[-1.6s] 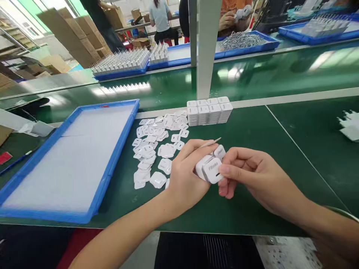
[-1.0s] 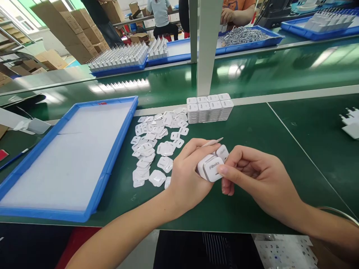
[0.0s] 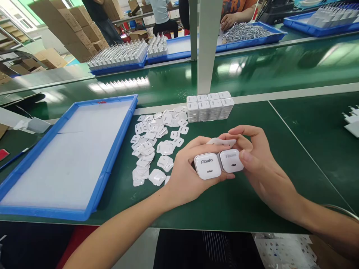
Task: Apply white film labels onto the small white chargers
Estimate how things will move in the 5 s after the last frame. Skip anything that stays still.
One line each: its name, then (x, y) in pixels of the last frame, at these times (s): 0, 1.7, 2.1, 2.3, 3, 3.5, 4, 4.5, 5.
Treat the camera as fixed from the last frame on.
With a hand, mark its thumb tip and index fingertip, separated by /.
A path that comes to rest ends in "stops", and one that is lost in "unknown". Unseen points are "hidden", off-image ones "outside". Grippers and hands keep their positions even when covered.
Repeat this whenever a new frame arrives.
first bunch of white chargers: (218, 163) hidden (80, 177) (67, 178) stops
second bunch of white chargers: (352, 122) outside outside (301, 131) (201, 152) (215, 187) (209, 169) (213, 180) (206, 171)
white film label: hidden hidden hidden hidden hidden (220, 142) (235, 131) (226, 136) (230, 152)
white film label: hidden hidden hidden hidden hidden hidden (202, 134) (208, 139) (206, 129)
right hand: (238, 149)/(232, 137) (325, 124)/(345, 111) (331, 119)/(350, 109) (272, 132)/(291, 107) (219, 152)/(208, 131) (232, 144)/(231, 144) (242, 133)/(244, 134) (234, 136)/(234, 146) (240, 153)/(241, 169)

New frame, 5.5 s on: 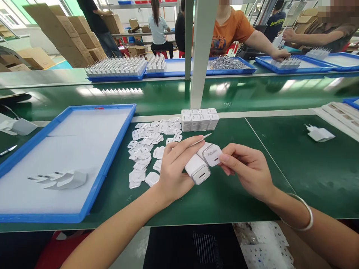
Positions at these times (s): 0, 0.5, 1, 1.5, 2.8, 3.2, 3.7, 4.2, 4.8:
white film label: (213, 155) (214, 158) (214, 157) (212, 156) (207, 155) (207, 149) (209, 151) stops
white film label: (202, 138) (208, 140) (208, 140) (206, 141) (208, 141) (217, 154) (205, 167) stops
left hand: (204, 162)/(208, 145) (206, 163)/(212, 149) (206, 163)/(212, 149) (205, 164)/(210, 148) (213, 168)/(211, 153) (208, 164)/(207, 148) stops
right hand: (219, 156)/(222, 167) (220, 157)/(228, 173) (219, 156)/(229, 172) (219, 157)/(229, 172) (217, 145)/(219, 147) (222, 151)/(229, 162) (208, 166)/(221, 177) stops

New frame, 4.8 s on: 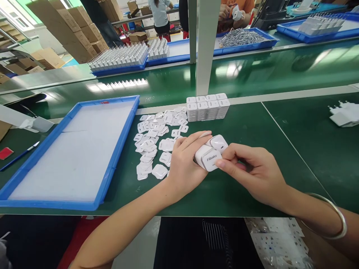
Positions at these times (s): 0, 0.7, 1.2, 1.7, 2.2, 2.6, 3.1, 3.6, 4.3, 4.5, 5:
second bunch of white chargers: (210, 152) (211, 153) (211, 152) (218, 159) (220, 163) (203, 150) (70, 171) (76, 170) (84, 170) stops
third bunch of white chargers: (345, 114) (345, 114) (345, 114) (345, 114) (345, 114) (345, 114) (345, 114) (289, 119) (213, 127) (212, 137) (201, 143)
white film label: (219, 143) (219, 144) (220, 144) (227, 151) (231, 157) (214, 144) hidden hidden hidden hidden hidden
white film label: (211, 160) (211, 159) (209, 158) (215, 169) (214, 171) (197, 155) hidden hidden hidden hidden hidden
left hand: (215, 154)/(216, 141) (217, 155)/(214, 141) (221, 156)/(218, 140) (220, 159)/(226, 144) (228, 169)/(231, 147) (206, 151)/(208, 138) (116, 154)/(96, 167) (141, 142)/(123, 146) (212, 147)/(217, 133) (213, 151)/(217, 139) (205, 154)/(206, 134)
right hand: (218, 159)/(233, 173) (218, 160)/(232, 174) (232, 141)/(235, 145) (212, 163)/(212, 136) (204, 185)/(214, 135) (240, 142)/(226, 116) (225, 123)/(223, 118) unknown

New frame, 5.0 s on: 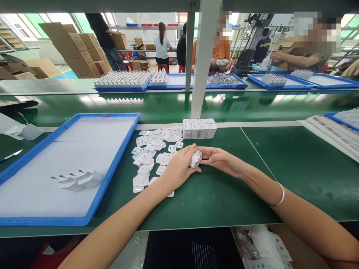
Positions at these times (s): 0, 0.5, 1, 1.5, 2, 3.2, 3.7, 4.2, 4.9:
third bunch of white chargers: (196, 158) (194, 157) (200, 167) (193, 155) (194, 157) (196, 162) stops
white film label: hidden (193, 143) (202, 152) (208, 146) (205, 152) (207, 156) stops
left hand: (200, 168)/(200, 151) (198, 164)/(200, 152) (204, 174)/(208, 164) (200, 159)/(199, 148) (200, 159)/(201, 147) (199, 163)/(203, 150) (204, 165)/(206, 152) (208, 165)/(206, 152) (207, 168)/(209, 152)
right hand: (206, 163)/(190, 150) (208, 148)/(200, 143) (204, 151)/(205, 155) (210, 143)/(213, 151) (210, 150)/(212, 157) (211, 155)/(214, 164) (211, 157)/(219, 166) (211, 157)/(221, 166) (207, 160)/(219, 167)

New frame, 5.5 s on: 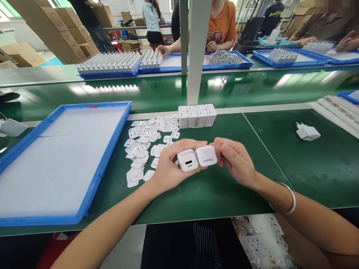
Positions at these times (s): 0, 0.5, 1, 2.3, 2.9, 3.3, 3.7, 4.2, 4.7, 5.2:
third bunch of white chargers: (196, 158) (196, 160) (191, 151) (190, 152) (194, 164) (194, 166) (194, 168) (194, 165) (195, 169) (198, 170)
white film label: (206, 155) (205, 155) (200, 147) (198, 150) (206, 160) (206, 161) (205, 163) (204, 158) stops
left hand: (208, 168)/(209, 148) (207, 167)/(208, 150) (202, 158)/(201, 142) (197, 157)/(198, 148) (197, 166)/(207, 152) (197, 167)/(208, 155) (195, 168)/(207, 157) (191, 164)/(203, 155) stops
right hand: (221, 144)/(222, 165) (198, 165)/(222, 163) (196, 157)/(210, 152) (197, 155)/(200, 151) (205, 164)/(200, 158) (205, 164)/(201, 163) (205, 167)/(200, 165) (204, 166)/(206, 172) (209, 163)/(199, 151) (209, 162)/(199, 148)

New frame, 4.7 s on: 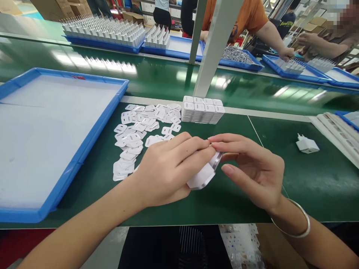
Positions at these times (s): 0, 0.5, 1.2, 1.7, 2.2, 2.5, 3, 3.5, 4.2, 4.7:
third bunch of white chargers: (204, 171) (206, 173) (207, 175) (207, 171) (207, 171) (207, 170) (200, 165) (195, 160) (199, 154) (199, 151)
white film label: (217, 159) (217, 160) (215, 158) (213, 157) (215, 158) (215, 157) (212, 161) (219, 163) (220, 136) (227, 154)
left hand: (198, 164)/(219, 157) (197, 165)/(218, 156) (194, 167)/(213, 156) (195, 163)/(205, 155) (197, 162)/(205, 156) (196, 162)/(206, 155) (199, 164)/(208, 157) (197, 164)/(208, 157) (210, 169)/(217, 148) (210, 156)/(216, 141)
right hand: (221, 166)/(214, 150) (220, 164)/(216, 147) (216, 166)/(214, 164) (213, 164)/(223, 160) (215, 164)/(223, 161) (217, 165)/(221, 162) (220, 163)/(217, 169) (231, 163)/(230, 177) (224, 136)/(225, 136) (231, 150)/(239, 157)

